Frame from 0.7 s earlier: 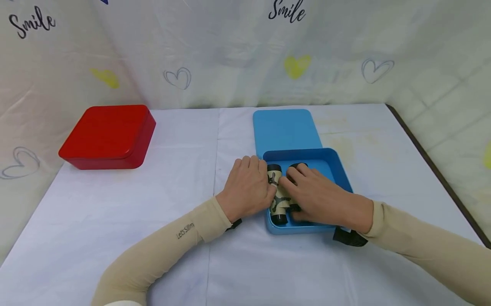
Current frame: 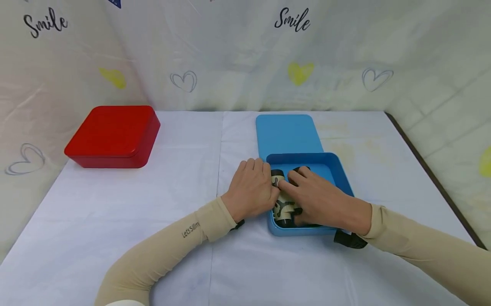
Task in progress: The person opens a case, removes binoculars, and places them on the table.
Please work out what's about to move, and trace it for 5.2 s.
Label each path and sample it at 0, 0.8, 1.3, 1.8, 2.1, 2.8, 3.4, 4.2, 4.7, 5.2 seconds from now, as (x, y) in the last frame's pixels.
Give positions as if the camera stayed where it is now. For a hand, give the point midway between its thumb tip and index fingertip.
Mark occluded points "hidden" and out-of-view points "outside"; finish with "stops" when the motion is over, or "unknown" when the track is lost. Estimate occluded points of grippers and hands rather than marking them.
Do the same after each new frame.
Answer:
camouflage binoculars: (292, 198) (310, 183) (313, 179) (322, 172) (327, 168) (342, 158) (354, 151) (370, 144) (372, 147) (368, 152)
right hand: (293, 206) (311, 189) (317, 184) (325, 177) (331, 173) (346, 164) (356, 158) (372, 152) (373, 154) (369, 160)

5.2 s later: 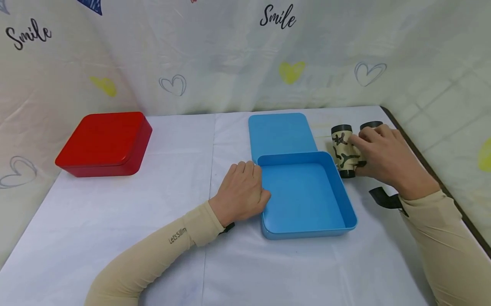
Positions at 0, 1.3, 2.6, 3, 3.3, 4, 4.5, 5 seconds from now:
left hand: (261, 188) (259, 189) (247, 176) (218, 165) (202, 160) (175, 156) (156, 146) (139, 139)
right hand: (361, 158) (359, 163) (367, 152) (342, 137) (324, 131) (288, 123) (265, 119) (245, 112)

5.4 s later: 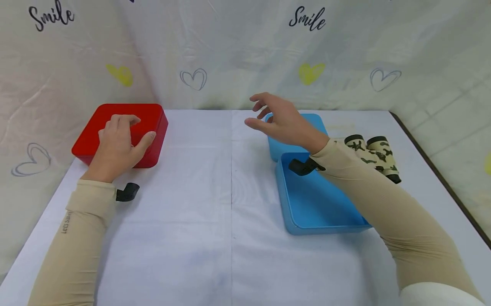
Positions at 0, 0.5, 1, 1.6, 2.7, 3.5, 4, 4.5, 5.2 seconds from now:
red tin box base: (140, 162) (140, 162) (140, 162) (140, 162) (119, 162) (121, 161) (128, 161) (134, 164) (144, 169)
red square lid: (119, 129) (119, 129) (119, 129) (119, 129) (120, 130) (122, 129) (128, 129) (134, 132) (142, 135)
left hand: (150, 128) (129, 126) (118, 129) (103, 128) (92, 131) (99, 134) (106, 141) (112, 144) (119, 149)
right hand: (255, 111) (239, 107) (216, 104) (194, 114) (163, 131) (150, 139) (158, 139) (165, 141) (173, 144)

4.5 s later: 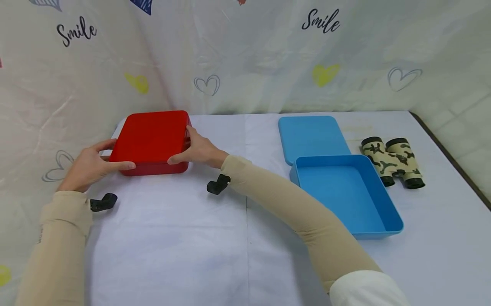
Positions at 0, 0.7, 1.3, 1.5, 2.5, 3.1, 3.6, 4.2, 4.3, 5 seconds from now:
red tin box base: (151, 169) (159, 173) (164, 177) (166, 179) (173, 191) (176, 198) (181, 207) (188, 217) (189, 219) (189, 228)
red square lid: (150, 138) (158, 141) (163, 144) (164, 146) (172, 157) (176, 164) (180, 170) (188, 179) (189, 181) (190, 188)
left hand: (130, 150) (137, 154) (141, 158) (141, 160) (148, 171) (152, 180) (155, 187) (162, 197) (162, 198) (162, 205)
right hand: (180, 146) (188, 149) (194, 154) (195, 156) (203, 166) (208, 173) (214, 179) (222, 190) (223, 192) (225, 202)

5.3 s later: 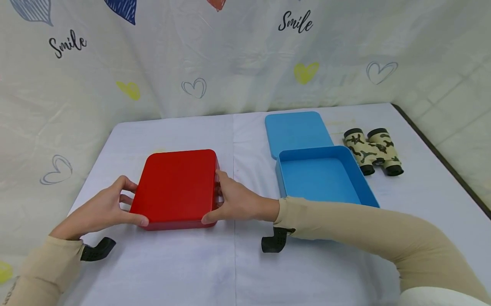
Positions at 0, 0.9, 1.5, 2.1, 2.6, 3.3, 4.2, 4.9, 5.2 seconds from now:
red tin box base: (176, 224) (172, 225) (169, 219) (166, 215) (162, 216) (160, 217) (157, 219) (151, 225) (151, 225)
left hand: (150, 205) (147, 193) (151, 176) (151, 175) (150, 175) (151, 174) (148, 175) stops
right hand: (209, 198) (216, 190) (222, 177) (220, 171) (217, 175) (217, 173) (217, 174) stops

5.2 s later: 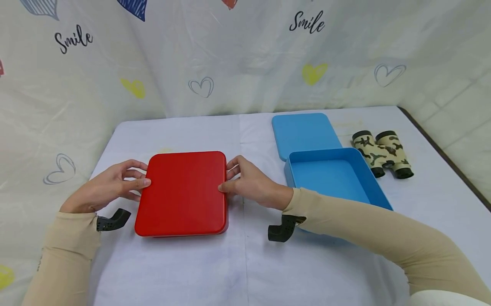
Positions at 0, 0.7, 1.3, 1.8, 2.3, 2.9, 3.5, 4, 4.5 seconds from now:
red square lid: (183, 193) (182, 191) (183, 183) (184, 178) (187, 170) (187, 158) (185, 147) (186, 139) (187, 131)
left hand: (154, 177) (154, 175) (152, 168) (152, 162) (153, 157) (155, 148) (155, 139) (159, 130) (160, 121)
right hand: (228, 179) (229, 176) (228, 168) (231, 164) (233, 156) (231, 144) (227, 134) (227, 126) (226, 121)

